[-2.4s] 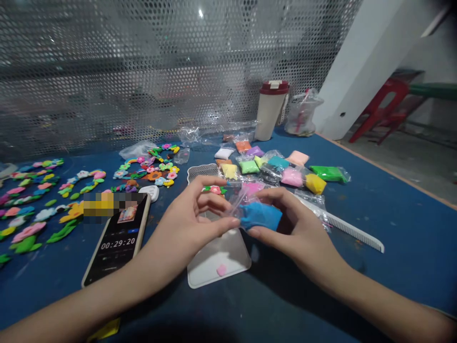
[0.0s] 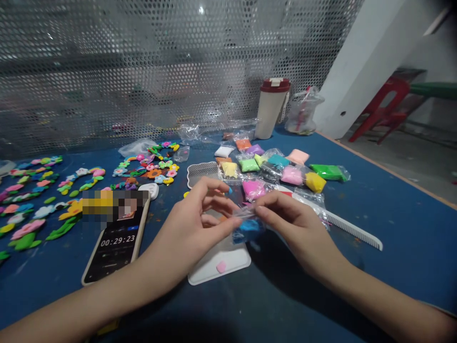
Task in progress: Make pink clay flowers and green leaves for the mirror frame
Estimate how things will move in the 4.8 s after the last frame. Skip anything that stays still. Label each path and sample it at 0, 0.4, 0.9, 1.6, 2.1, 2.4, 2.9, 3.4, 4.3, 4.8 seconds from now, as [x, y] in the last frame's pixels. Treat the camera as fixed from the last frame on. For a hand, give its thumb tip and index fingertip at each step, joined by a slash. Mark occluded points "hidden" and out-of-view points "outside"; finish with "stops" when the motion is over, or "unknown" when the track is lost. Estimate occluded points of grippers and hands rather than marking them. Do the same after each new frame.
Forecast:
bag of blue clay: [248, 226] [244, 234] [245, 245] [255, 258] [259, 162] stops
bag of white clay: [224, 151] [224, 151] [224, 151] [224, 151] [224, 151] [224, 151] [220, 138] [236, 181] [232, 226] [232, 210]
small bit of blue clay: [231, 191] [225, 181] [235, 193] [238, 197] hidden hidden hidden hidden hidden hidden
left hand: [241, 217]/[230, 196] [236, 209]/[225, 186] [240, 217]/[234, 198] [243, 223]/[239, 200] [228, 206]/[223, 213] [236, 214]/[229, 229] [205, 199]/[215, 207] [219, 190]/[219, 198] [236, 218]/[224, 231] [225, 208]/[213, 226]
right hand: [255, 207]/[254, 216] [255, 213]/[255, 220] [250, 220]/[251, 226] [251, 223]/[251, 232] [278, 137]/[275, 137] [240, 146]/[239, 140] [216, 141]/[218, 137] [237, 170]/[227, 174] [233, 213]/[261, 233] [236, 207]/[261, 225]

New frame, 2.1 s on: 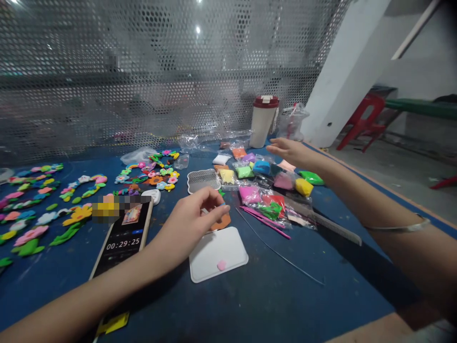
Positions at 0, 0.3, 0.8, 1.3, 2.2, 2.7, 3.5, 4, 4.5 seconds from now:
bag of white clay: [221, 159] [221, 159] [220, 149] [237, 182] [233, 218] [233, 205] [229, 198] [225, 195] [222, 205]
left hand: [229, 206]/[224, 212] [235, 212]/[229, 225] [208, 200]/[217, 207] [220, 193]/[220, 200] [235, 214]/[226, 225] [227, 206]/[217, 221] [222, 212]/[228, 207] [221, 216]/[222, 221] [220, 220]/[218, 224]
right hand: [269, 148]/[267, 147] [237, 155]/[236, 150] [215, 150]/[217, 147] [235, 176]/[226, 179] [233, 210]/[256, 225] [236, 205]/[255, 218] [232, 203]/[244, 218] [229, 205]/[238, 222] [229, 204]/[243, 220]

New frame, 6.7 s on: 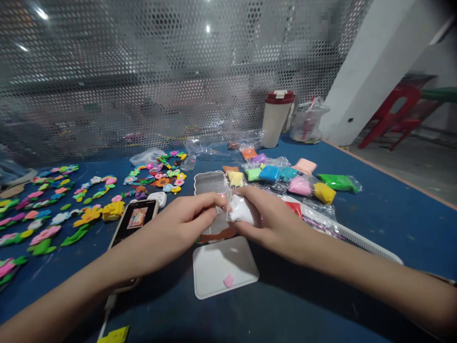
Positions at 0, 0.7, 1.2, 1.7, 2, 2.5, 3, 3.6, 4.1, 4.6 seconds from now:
bag of white clay: [242, 211] [238, 208] [240, 214] [240, 208] [247, 193] [249, 188] [243, 194] [240, 214] [242, 193] [243, 194]
left hand: [223, 211]/[234, 217] [231, 217]/[234, 228] [232, 226]/[239, 230] [236, 225]/[232, 219] [213, 187]/[204, 202] [216, 197]/[225, 189] [226, 204]/[236, 207] [238, 238]/[240, 228] [209, 181]/[202, 201] [216, 191]/[211, 193]
right hand: [234, 221]/[231, 205] [239, 219]/[227, 189] [242, 224]/[223, 192] [243, 219]/[225, 193] [247, 205]/[231, 179] [248, 200]/[233, 171] [248, 206]/[236, 176] [240, 223]/[228, 193] [233, 209]/[228, 185] [234, 197]/[232, 190]

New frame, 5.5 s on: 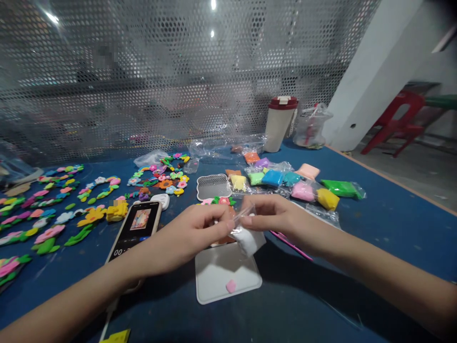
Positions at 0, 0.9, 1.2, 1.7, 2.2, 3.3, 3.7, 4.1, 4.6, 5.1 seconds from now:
bag of white clay: [247, 236] [248, 242] [263, 218] [259, 188] [259, 188] [259, 188] [254, 181] [248, 189] [245, 243] [237, 270]
small lump of white clay: hidden hidden hidden hidden [263, 303] [241, 261] hidden hidden hidden hidden
left hand: [240, 220]/[226, 242] [243, 228]/[235, 252] [243, 226]/[236, 248] [261, 250]/[257, 271] [271, 311]/[262, 313] [241, 262]/[243, 275] [224, 248]/[231, 250] [217, 237]/[225, 236] [225, 244]/[218, 262] [252, 269]/[235, 286]
right hand: [240, 223]/[243, 228] [239, 219]/[240, 229] [250, 194]/[252, 205] [260, 172]/[254, 165] [276, 272]/[261, 278] [269, 253]/[263, 233] [245, 185]/[261, 176] [250, 211]/[253, 182] [257, 243]/[259, 237] [233, 298]/[253, 298]

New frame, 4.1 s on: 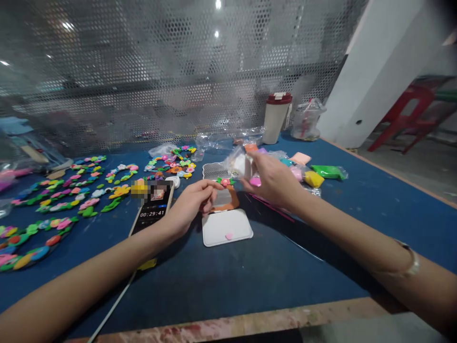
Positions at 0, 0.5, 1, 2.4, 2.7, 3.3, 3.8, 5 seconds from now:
bag of white clay: [242, 165] [237, 195] [231, 208] [240, 222] [244, 225] [237, 207] [245, 205] [249, 196]
left hand: [219, 193]/[224, 194] [223, 191]/[219, 203] [239, 203]/[229, 216] [247, 216]/[233, 229] [248, 213]/[235, 228] [227, 196]/[222, 206] [234, 211]/[236, 206] [212, 182]/[217, 178]
right hand: [243, 181]/[246, 161] [246, 198]/[248, 194] [228, 223]/[241, 225] [240, 216]/[254, 230] [244, 214]/[265, 228] [236, 225]/[234, 192] [244, 211]/[242, 203] [237, 204]/[240, 191]

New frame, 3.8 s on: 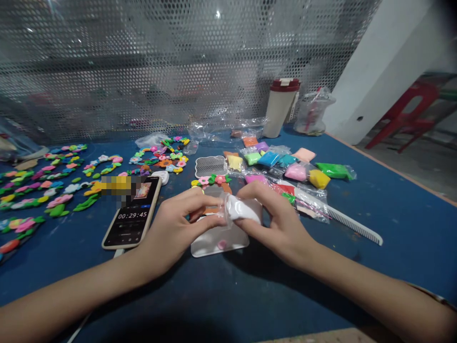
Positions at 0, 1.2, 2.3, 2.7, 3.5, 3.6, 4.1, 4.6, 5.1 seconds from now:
bag of white clay: [241, 211] [246, 198] [238, 226] [234, 220] [232, 235] [231, 235] [229, 237] [231, 234] [229, 227]
left hand: [226, 218]/[229, 211] [199, 179]/[206, 174] [223, 211]/[220, 225] [243, 231]/[232, 230] [239, 217]/[238, 233] [237, 217]/[236, 234] [233, 215]/[241, 227] [225, 208]/[226, 224] [223, 200]/[224, 213]
right hand: [239, 219]/[236, 208] [231, 208]/[236, 191] [233, 206]/[225, 212] [236, 207]/[233, 208] [236, 204]/[226, 213] [235, 206]/[226, 202] [231, 211]/[232, 217] [234, 208]/[234, 215] [238, 204]/[233, 206]

